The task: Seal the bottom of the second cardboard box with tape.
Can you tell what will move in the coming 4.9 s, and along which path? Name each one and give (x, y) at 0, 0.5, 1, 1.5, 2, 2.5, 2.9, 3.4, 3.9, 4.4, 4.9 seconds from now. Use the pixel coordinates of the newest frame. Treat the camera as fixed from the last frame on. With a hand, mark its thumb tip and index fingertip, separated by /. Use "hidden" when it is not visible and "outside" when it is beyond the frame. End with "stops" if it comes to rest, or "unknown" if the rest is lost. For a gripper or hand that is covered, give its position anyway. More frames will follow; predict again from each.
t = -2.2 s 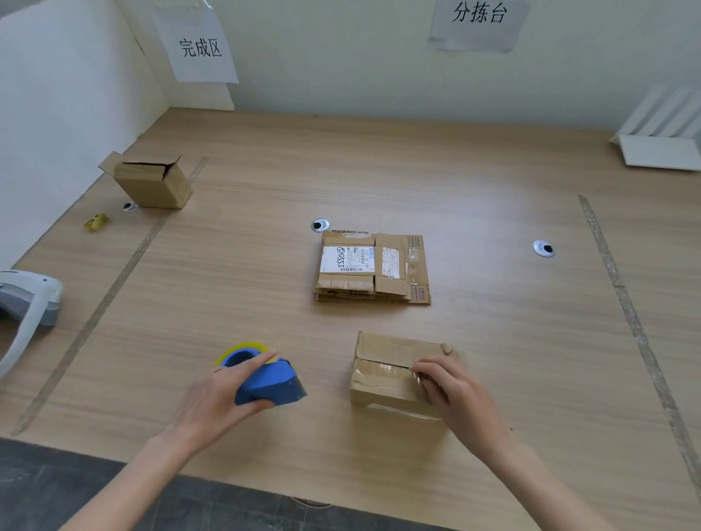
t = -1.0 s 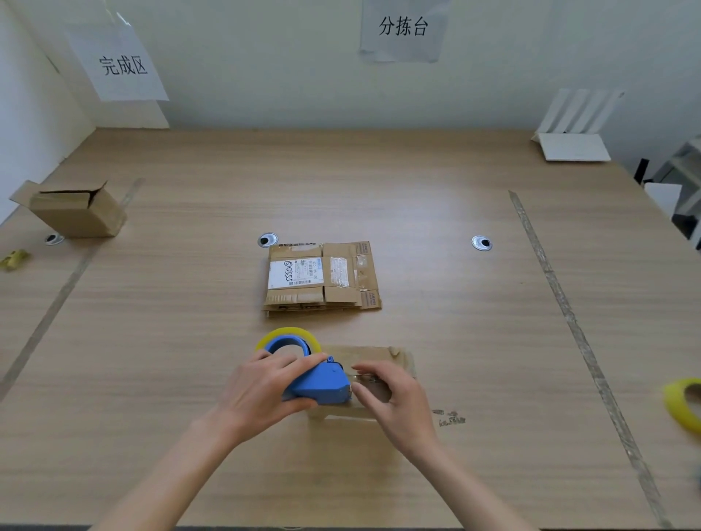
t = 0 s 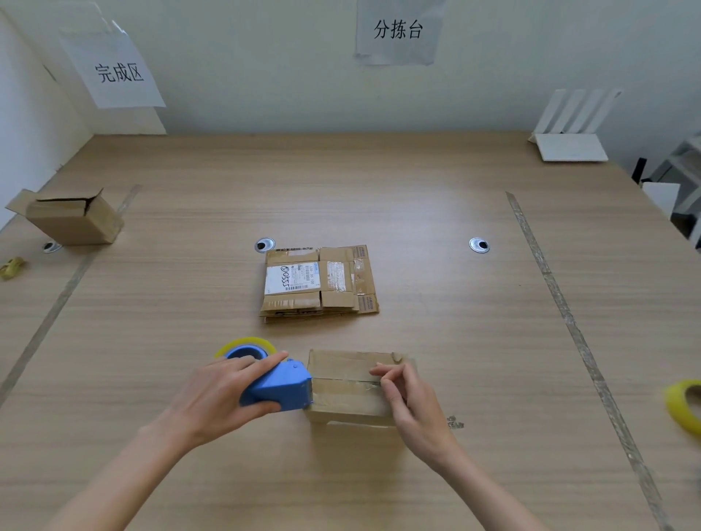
blue tape dispenser with yellow roll: (268, 381) (261, 378) (275, 376) (276, 362) (286, 363) (283, 364) (287, 359) (310, 364) (313, 363) (315, 360) (325, 363)
left hand: (275, 403)/(285, 352) (268, 390)/(279, 338) (284, 384)/(294, 335) (297, 367)/(309, 327) (307, 367)/(318, 329) (303, 369)/(313, 327) (310, 365)/(320, 325) (339, 369)/(345, 336) (346, 369)/(347, 335) (348, 366)/(346, 332) (360, 370)/(355, 335)
right hand: (385, 380)/(386, 387) (399, 371)/(406, 384) (410, 375)/(416, 388) (424, 377)/(427, 393) (427, 378)/(428, 392) (426, 381)/(426, 395) (441, 373)/(442, 391) (470, 383)/(462, 401) (467, 387)/(463, 406) (479, 390)/(478, 409) (501, 394)/(500, 409)

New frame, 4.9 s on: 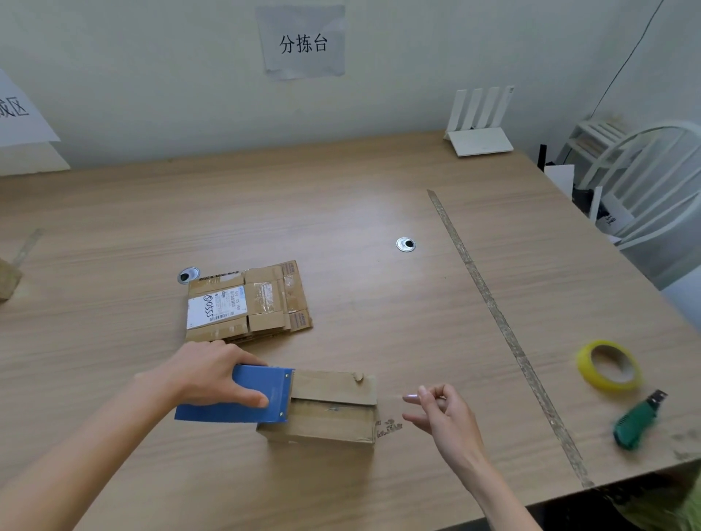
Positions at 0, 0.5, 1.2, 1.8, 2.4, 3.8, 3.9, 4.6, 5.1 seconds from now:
blue tape dispenser with yellow roll: (238, 395) (240, 392) (241, 393) (243, 396) (239, 393) (187, 418) (187, 419) (172, 436) (159, 445)
left hand: (272, 396)/(274, 358) (273, 392)/(277, 356) (276, 392)/(278, 355) (275, 397)/(279, 357) (270, 393)/(274, 355) (216, 414)/(224, 383) (214, 414)/(221, 385) (198, 430)/(205, 405) (185, 435)/(196, 412)
right hand: (421, 390)/(422, 405) (416, 406)/(416, 420) (379, 423)/(377, 442) (402, 411)/(411, 407) (313, 405)/(323, 371) (312, 400)/(308, 365) (312, 400)/(308, 365) (321, 422)/(268, 390) (255, 418)/(253, 391)

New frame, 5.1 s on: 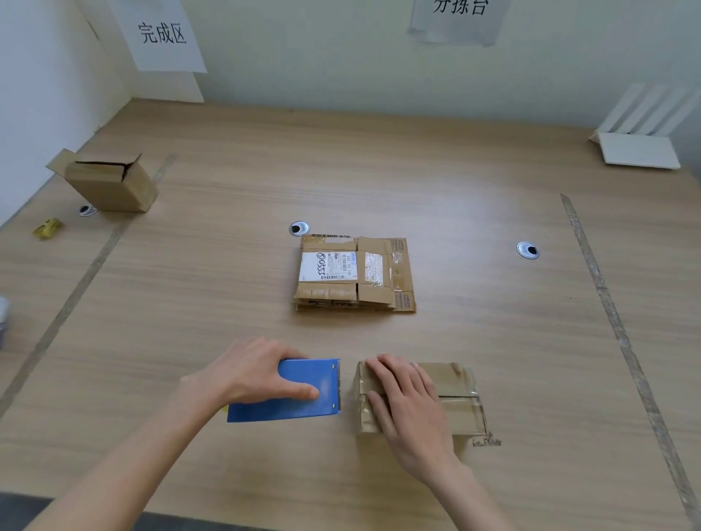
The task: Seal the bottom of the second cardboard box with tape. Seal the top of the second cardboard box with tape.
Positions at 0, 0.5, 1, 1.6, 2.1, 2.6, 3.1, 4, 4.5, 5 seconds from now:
blue tape dispenser with yellow roll: (288, 390) (294, 394) (260, 404) (266, 406) (308, 401) (308, 405) (301, 407) (285, 389) (292, 391) (342, 389)
small brown cardboard box with taped seam: (418, 401) (419, 400) (423, 401) (423, 401) (424, 403) (428, 422) (429, 430) stops
left hand: (316, 389)/(318, 368) (322, 393)/(319, 375) (285, 407)/(287, 378) (295, 403)/(286, 385) (337, 402)/(304, 395) (335, 406)/(305, 393) (327, 408)/(299, 396) (304, 387)/(305, 347) (308, 391)/(309, 346) (354, 398)/(365, 348)
right hand: (374, 391)/(371, 363) (362, 386)/(372, 365) (369, 392)/(377, 367) (350, 393)/(375, 368) (354, 398)/(376, 371) (367, 405)/(383, 376) (370, 409)/(384, 384) (374, 405)/(384, 386) (363, 392)/(382, 364) (384, 378)/(381, 344)

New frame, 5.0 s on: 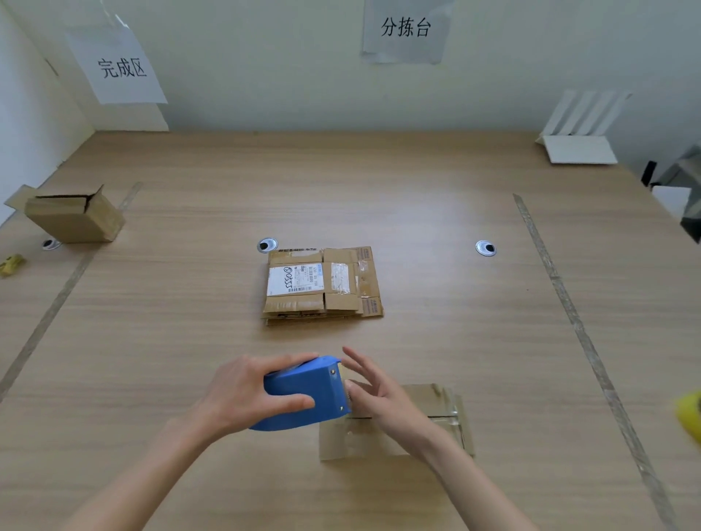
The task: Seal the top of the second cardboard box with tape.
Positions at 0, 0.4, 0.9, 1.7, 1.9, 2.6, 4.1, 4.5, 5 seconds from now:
blue tape dispenser with yellow roll: (300, 393) (321, 394) (309, 401) (308, 397) (292, 388) (230, 400) (345, 423) (369, 433) (315, 471)
small brown cardboard box with taped seam: (394, 423) (394, 423) (394, 423) (394, 423) (394, 423) (370, 414) (363, 419) stops
left hand: (311, 401)/(321, 352) (332, 405)/(342, 351) (328, 404)/(334, 362) (327, 398)/(325, 349) (310, 389)/(310, 341) (248, 395)/(248, 352) (366, 436)/(375, 370) (389, 448)/(393, 373) (335, 475)/(341, 416)
right hand: (344, 380)/(341, 348) (362, 378)/(358, 359) (404, 380)/(405, 348) (403, 376)/(412, 346) (407, 414)/(419, 355) (362, 465)/(386, 399) (382, 361)/(358, 362) (386, 383)/(369, 374) (418, 423)/(416, 399)

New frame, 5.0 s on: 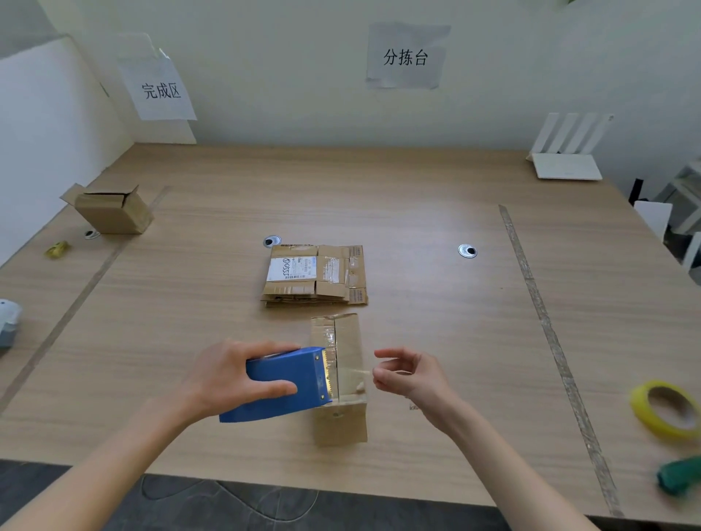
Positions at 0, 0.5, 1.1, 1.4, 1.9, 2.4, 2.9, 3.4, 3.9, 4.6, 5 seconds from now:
blue tape dispenser with yellow roll: (278, 384) (260, 408) (262, 413) (261, 410) (270, 409) (271, 408) (270, 409) (269, 413) (263, 412) (232, 407) (237, 403)
small brown cardboard box with taped seam: (341, 374) (341, 374) (341, 374) (341, 374) (341, 374) (341, 374) (341, 374) (341, 374) (322, 364) stops
left hand: (293, 388)/(303, 349) (280, 411)/(288, 374) (261, 443)/(284, 381) (263, 438)/(285, 378) (272, 435)/(290, 379) (276, 435)/(291, 380) (274, 435)/(289, 378) (272, 436)/(288, 381) (268, 437)/(284, 380) (234, 426)/(256, 373) (240, 423)/(259, 369)
right hand: (373, 375)/(375, 358) (384, 389)/(391, 376) (377, 395)/(385, 386) (377, 395)/(383, 385) (368, 398)/(376, 389) (359, 397)/(375, 379) (368, 388)/(362, 379) (357, 401)/(350, 401) (312, 396)/(301, 375) (311, 407)/(305, 378) (301, 402)/(296, 390)

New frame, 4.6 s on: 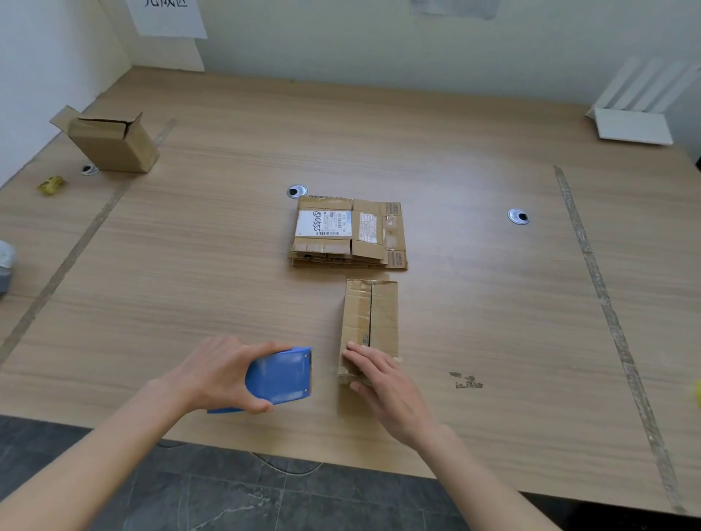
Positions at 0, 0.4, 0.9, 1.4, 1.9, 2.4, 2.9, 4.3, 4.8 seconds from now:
blue tape dispenser with yellow roll: (268, 378) (274, 373) (277, 373) (308, 367) (298, 364) (269, 366) (271, 360) (281, 329) (288, 332)
small brown cardboard box with taped seam: (369, 336) (369, 336) (369, 336) (369, 335) (371, 333) (370, 334) (372, 331) (389, 350) (382, 350)
left hand: (272, 400)/(294, 341) (279, 397)/(296, 336) (282, 396)/(299, 337) (311, 387)/(320, 340) (306, 384)/(313, 333) (274, 385)/(287, 329) (275, 379)/(289, 323) (288, 353)/(301, 290) (295, 358)/(308, 294)
right hand: (354, 382)/(347, 349) (343, 375)/(338, 362) (332, 379)/(338, 372) (332, 376)/(341, 366) (333, 374)/(344, 363) (333, 380)/(345, 362) (351, 374)/(348, 376) (446, 367)/(395, 328) (357, 391)/(364, 350)

